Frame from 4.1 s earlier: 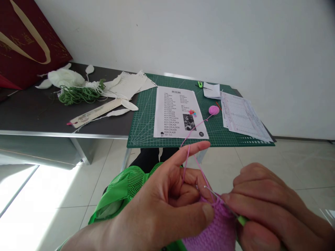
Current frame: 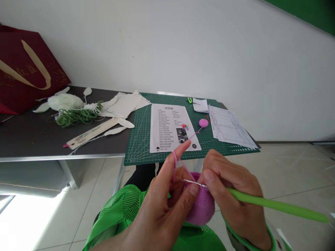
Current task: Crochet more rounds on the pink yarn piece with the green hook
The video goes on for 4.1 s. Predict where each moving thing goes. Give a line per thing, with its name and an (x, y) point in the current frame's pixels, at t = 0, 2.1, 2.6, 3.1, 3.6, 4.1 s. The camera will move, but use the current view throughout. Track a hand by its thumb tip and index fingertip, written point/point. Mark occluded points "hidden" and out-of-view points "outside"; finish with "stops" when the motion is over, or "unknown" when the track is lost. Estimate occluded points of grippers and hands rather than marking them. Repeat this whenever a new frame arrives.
pink crocheted piece: (200, 202) (194, 211) (194, 211) (195, 211) (196, 216) (193, 216)
green-handled crochet hook: (254, 200) hidden hidden hidden (234, 179) (237, 192)
right hand: (202, 172)/(211, 195) outside/(170, 180) unknown

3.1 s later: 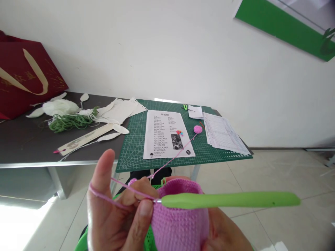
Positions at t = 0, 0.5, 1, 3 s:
pink crocheted piece: (180, 218) (180, 223) (178, 223) (164, 236)
green-handled crochet hook: hidden (218, 185) (220, 198) (192, 247)
right hand: outside/(165, 185) outside/(183, 185) outside/(181, 220) (176, 236)/(172, 242)

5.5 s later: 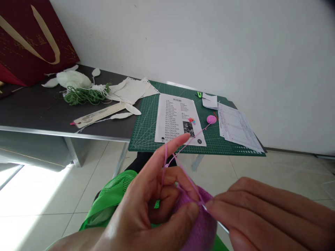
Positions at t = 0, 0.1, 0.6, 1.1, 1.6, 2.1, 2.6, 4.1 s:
pink crocheted piece: (199, 220) (184, 203) (186, 216) (189, 217) (199, 210) (205, 221) (202, 200) (204, 235)
green-handled crochet hook: hidden (227, 228) (222, 217) (239, 233) (242, 236) (244, 223) (236, 212) (254, 247)
left hand: (200, 198)/(189, 136) (197, 185)/(172, 133) (195, 187)/(178, 137) (198, 187)/(184, 137) (203, 191)/(192, 142) (208, 197)/(197, 144) (210, 187)/(178, 136) (222, 241)/(217, 165)

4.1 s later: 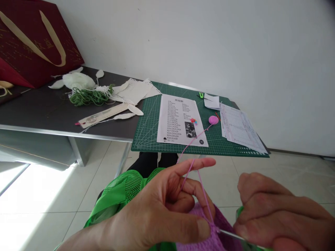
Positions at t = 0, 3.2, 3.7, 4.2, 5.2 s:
pink crocheted piece: (207, 234) (210, 223) (212, 232) (208, 202) (205, 216)
green-handled crochet hook: (256, 245) (248, 228) (249, 233) (249, 237) (249, 228)
left hand: (225, 240)/(219, 165) (214, 208)/(207, 144) (219, 223)/(218, 154) (210, 206)/(207, 148) (215, 194)/(201, 147)
right hand: (269, 235)/(242, 243) (229, 197)/(220, 213) unknown

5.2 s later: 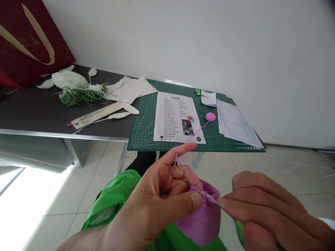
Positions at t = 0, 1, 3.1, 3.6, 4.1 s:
pink crocheted piece: (200, 215) (208, 223) (204, 225) (211, 220) (207, 220)
green-handled crochet hook: (243, 227) hidden hidden hidden (233, 227)
left hand: (210, 191)/(197, 144) (213, 200)/(206, 146) (212, 213)/(215, 157) (219, 223)/(201, 132) (223, 237)/(192, 128)

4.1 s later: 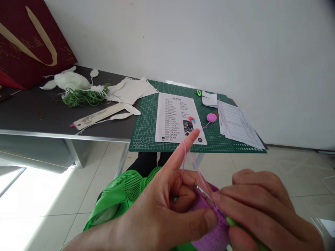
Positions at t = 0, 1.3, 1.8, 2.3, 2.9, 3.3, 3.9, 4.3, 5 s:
pink crocheted piece: (211, 222) (213, 225) (215, 229) (206, 195) (213, 212) (215, 217) (218, 220) (224, 229) (218, 200)
green-handled crochet hook: (238, 229) (266, 236) (256, 238) (249, 239) (248, 233) (268, 244) outside (273, 236) hidden
left hand: (228, 239)/(194, 129) (222, 211)/(211, 142) (226, 211)/(209, 142) (211, 198)/(203, 143) (225, 194)/(192, 138) (226, 195)/(196, 137) (224, 196)/(201, 139) (228, 205)/(211, 141) (228, 190)/(189, 131)
right hand: (223, 196)/(218, 203) (266, 237)/(233, 224) unknown

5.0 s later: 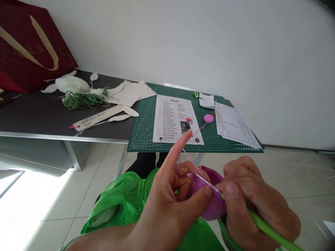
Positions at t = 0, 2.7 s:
pink crocheted piece: (209, 194) (209, 229)
left hand: (218, 184)/(183, 131) (230, 221)/(217, 160)

